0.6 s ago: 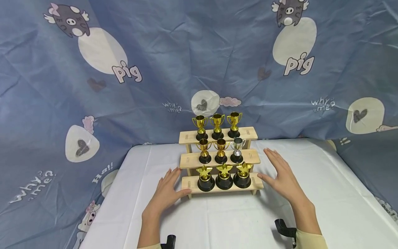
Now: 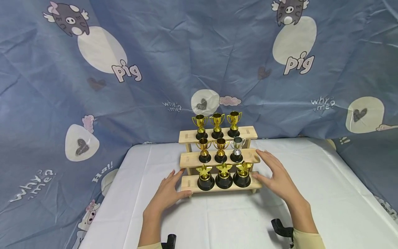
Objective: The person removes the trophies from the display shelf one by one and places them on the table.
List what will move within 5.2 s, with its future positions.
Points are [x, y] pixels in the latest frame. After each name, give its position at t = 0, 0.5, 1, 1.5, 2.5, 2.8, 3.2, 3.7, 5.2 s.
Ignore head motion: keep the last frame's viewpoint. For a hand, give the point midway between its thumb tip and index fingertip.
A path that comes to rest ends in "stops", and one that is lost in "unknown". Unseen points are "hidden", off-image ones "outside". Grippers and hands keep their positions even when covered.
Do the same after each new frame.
gold star trophy with black base: [242, 176] [242, 176] [242, 176] [243, 176] [250, 175] [253, 174] [259, 173] [266, 168] [267, 157]
right hand: [250, 162] [245, 166] [242, 166] [240, 167] [250, 163] [253, 162] [259, 159] [266, 156] [265, 147]

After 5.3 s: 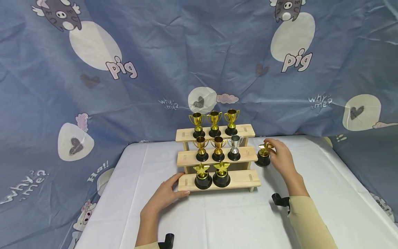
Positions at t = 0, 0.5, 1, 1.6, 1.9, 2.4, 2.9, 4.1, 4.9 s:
right hand: [262, 145] [264, 146] [264, 145] [265, 146] [262, 149] [254, 157] [250, 160] [237, 163] [228, 164]

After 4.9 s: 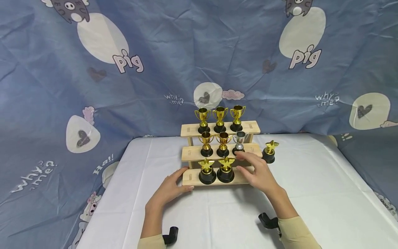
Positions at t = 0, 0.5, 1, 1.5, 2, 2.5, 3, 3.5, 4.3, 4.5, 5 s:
gold star trophy with black base: [226, 171] [226, 171] [225, 171] [226, 171] [228, 171] [233, 170] [239, 169] [247, 168] [254, 167] [256, 167] [264, 166]
right hand: [233, 160] [225, 160] [222, 161] [222, 160] [225, 160] [230, 159] [237, 158] [245, 157] [253, 155] [256, 155] [262, 153]

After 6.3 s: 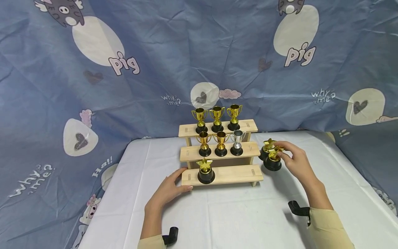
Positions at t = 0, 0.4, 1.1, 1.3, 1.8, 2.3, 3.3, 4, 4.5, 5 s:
gold star trophy with black base: [273, 160] [277, 159] [283, 155] [283, 154] [282, 151] stops
right hand: [272, 148] [275, 148] [280, 145] [281, 144] [281, 140] [281, 140] [283, 139] [286, 135] [282, 135] [269, 140]

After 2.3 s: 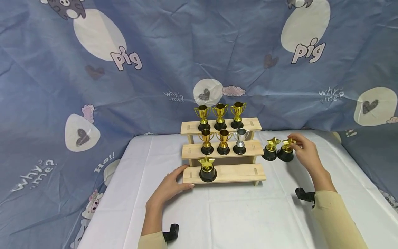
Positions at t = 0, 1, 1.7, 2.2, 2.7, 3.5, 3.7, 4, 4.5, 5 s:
right hand: [286, 139] [287, 139] [291, 135] [286, 135] [273, 140] [257, 148] [254, 150] [250, 152] [244, 153] [237, 154]

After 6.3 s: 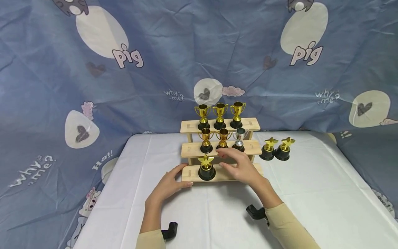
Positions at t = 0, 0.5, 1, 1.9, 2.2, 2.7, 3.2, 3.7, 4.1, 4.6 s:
gold star trophy with black base: [206, 168] [206, 168] [206, 168] [207, 169] [211, 168] [216, 168] [220, 169] [225, 169] [231, 168] [239, 167]
right hand: [214, 157] [207, 159] [204, 158] [203, 159] [206, 159] [211, 158] [216, 158] [223, 159] [230, 157] [239, 156]

